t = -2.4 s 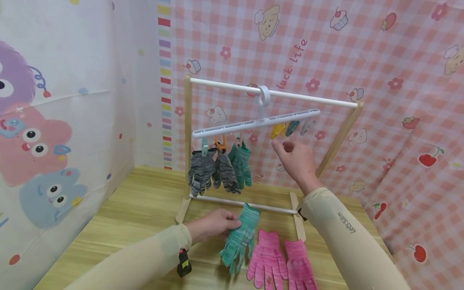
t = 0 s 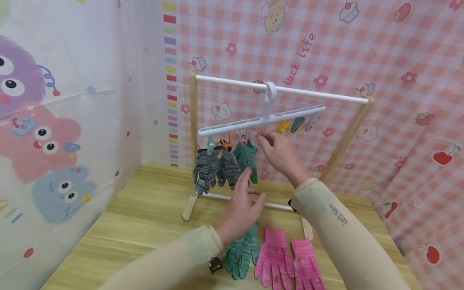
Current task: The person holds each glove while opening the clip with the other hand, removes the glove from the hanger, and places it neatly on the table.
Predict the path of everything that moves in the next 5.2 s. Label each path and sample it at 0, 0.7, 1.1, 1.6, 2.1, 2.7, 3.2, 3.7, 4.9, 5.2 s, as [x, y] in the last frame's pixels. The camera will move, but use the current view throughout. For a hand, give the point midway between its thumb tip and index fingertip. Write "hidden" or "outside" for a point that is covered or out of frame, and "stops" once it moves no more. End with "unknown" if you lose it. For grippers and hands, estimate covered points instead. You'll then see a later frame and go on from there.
green knit glove: [246, 158] [245, 152] [244, 155] [250, 164] [256, 174] [254, 213] [220, 223] [212, 233] stops
left hand: [255, 177] [244, 154] [240, 156] [250, 162] [255, 173] [247, 194] [219, 204] [212, 214] [208, 220] [210, 210]
right hand: [256, 136] [254, 136] [246, 136] [244, 139] [247, 140] [247, 141] [246, 144] [254, 159] [258, 170] [258, 170]

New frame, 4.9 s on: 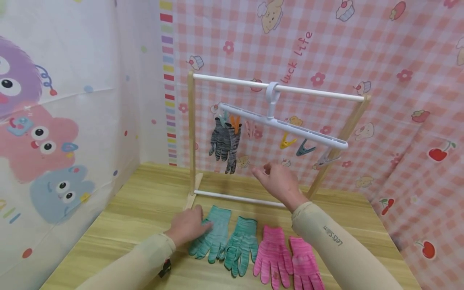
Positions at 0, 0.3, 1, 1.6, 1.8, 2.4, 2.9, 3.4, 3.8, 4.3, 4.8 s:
gray striped glove: [233, 151] [233, 151] [233, 151] [233, 151] [233, 151] [233, 151] [233, 151] [233, 151] [219, 160] [225, 166] [230, 173]
left hand: [207, 218] [209, 209] [209, 188] [216, 171] [216, 168] [217, 165] [218, 164] [227, 166] [234, 167] [234, 173] [239, 178]
right hand: [256, 168] [256, 168] [252, 156] [259, 147] [260, 146] [253, 150] [243, 150] [234, 141] [227, 133] [227, 141] [230, 143]

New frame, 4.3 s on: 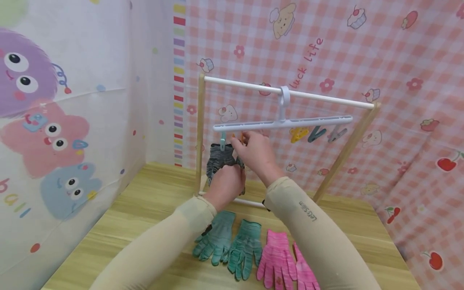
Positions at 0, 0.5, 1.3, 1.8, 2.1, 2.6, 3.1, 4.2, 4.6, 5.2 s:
gray striped glove: [239, 168] [242, 176] [237, 204] [209, 215] [189, 219] [175, 235] [171, 237] [164, 237] stops
left hand: [240, 176] [245, 181] [234, 204] [207, 209] [188, 211] [172, 226] [162, 231] [175, 209] [186, 190] [217, 138]
right hand: [235, 144] [238, 146] [237, 145] [239, 146] [239, 147] [238, 146] [239, 147] [250, 169] [252, 179] [235, 158]

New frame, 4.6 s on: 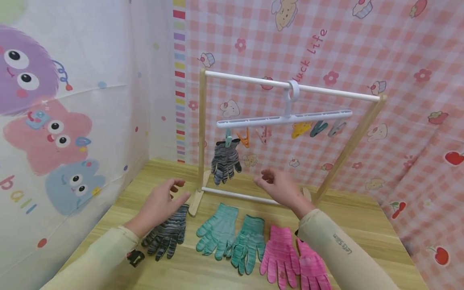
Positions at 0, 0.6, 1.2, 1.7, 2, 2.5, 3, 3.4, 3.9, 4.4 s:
gray striped glove: [225, 160] [225, 160] [224, 162] [217, 164] [220, 169] [223, 172] [226, 180] [226, 186] [223, 190] [214, 193]
left hand: [189, 186] [219, 134] [228, 129] [231, 132] [233, 132] [233, 132] [234, 132] [230, 128] [216, 132] [187, 172]
right hand: [255, 175] [238, 154] [232, 146] [229, 152] [230, 155] [233, 163] [234, 170] [234, 175] [231, 179] [222, 183]

